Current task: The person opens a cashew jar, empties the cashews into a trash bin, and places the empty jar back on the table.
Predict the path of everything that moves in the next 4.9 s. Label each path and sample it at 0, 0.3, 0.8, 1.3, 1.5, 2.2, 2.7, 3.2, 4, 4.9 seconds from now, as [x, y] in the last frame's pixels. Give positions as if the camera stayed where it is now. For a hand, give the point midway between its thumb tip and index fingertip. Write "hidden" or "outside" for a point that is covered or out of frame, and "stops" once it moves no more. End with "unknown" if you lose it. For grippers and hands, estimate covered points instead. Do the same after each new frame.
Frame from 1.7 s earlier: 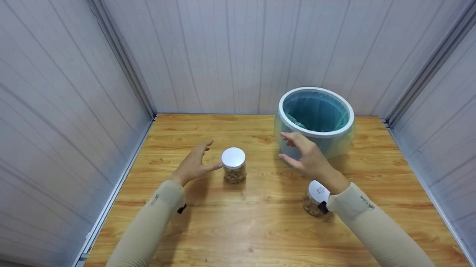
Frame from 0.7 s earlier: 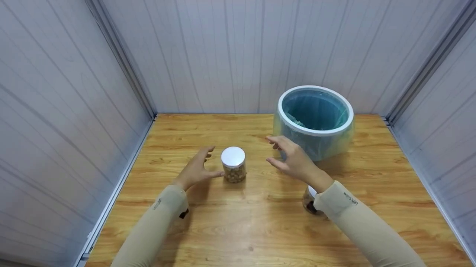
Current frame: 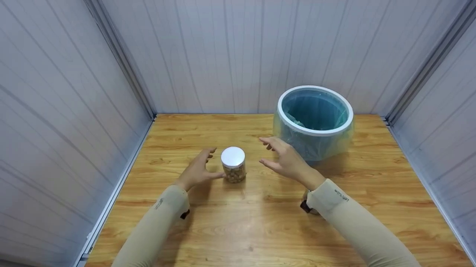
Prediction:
left hand: [219, 160] [219, 160] [220, 161] [222, 159] [223, 159] [226, 160] [227, 162] stops
right hand: [257, 148] [254, 149] [250, 152] [248, 153] [247, 154] [245, 157] [241, 156] [235, 157] [231, 156] [230, 157]

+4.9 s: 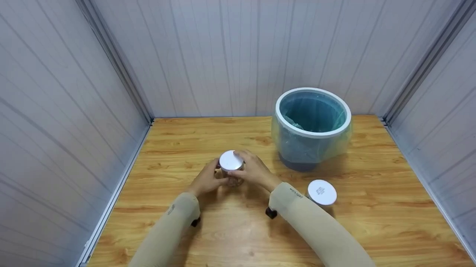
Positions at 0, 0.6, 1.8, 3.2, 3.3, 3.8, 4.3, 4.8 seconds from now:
clear plastic cashew jar: [231, 174] [233, 173] [239, 166] [240, 168] stops
plain white jar lid: [231, 160] [234, 158] [247, 154] [249, 157] stops
left hand: [228, 167] [230, 166] [239, 167] [241, 168] stops
right hand: [229, 161] [231, 158] [245, 154] [244, 154] [243, 154] [240, 155] [243, 158] [245, 158]

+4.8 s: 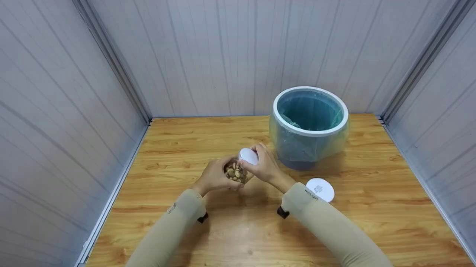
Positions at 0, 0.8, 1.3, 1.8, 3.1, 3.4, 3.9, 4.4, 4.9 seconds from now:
plain white jar lid: [248, 156] [251, 161] [252, 164] [252, 168] [248, 161] [249, 162] [250, 166] stops
right hand: [242, 157] [243, 160] [242, 163] [245, 169] [241, 158] [242, 161] [243, 165] stops

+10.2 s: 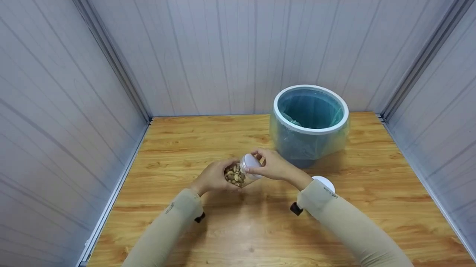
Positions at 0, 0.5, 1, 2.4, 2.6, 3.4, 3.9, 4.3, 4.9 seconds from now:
clear plastic cashew jar: [239, 173] [240, 174] [239, 174] [234, 171] [232, 171] [227, 169] stops
plain white jar lid: [251, 165] [254, 167] [254, 167] [260, 164] [259, 164] [260, 167] [259, 172] [259, 175] [258, 179]
left hand: [239, 174] [240, 176] [239, 175] [231, 173] [230, 172] [225, 170] stops
right hand: [244, 162] [247, 167] [248, 167] [252, 164] [252, 164] [253, 166] [253, 172] [253, 174] [253, 178]

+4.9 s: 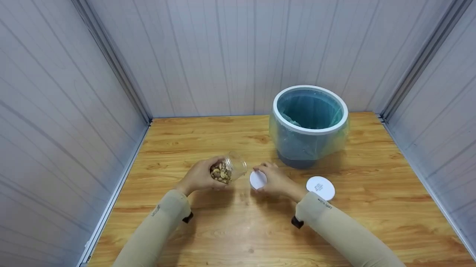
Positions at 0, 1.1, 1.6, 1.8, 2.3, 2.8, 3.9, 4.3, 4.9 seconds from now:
plain white jar lid: [258, 179] [257, 187] [257, 190] stops
right hand: [253, 179] [252, 187] [252, 190] [252, 190] [253, 192] [253, 192] [253, 190] [252, 185] [253, 175]

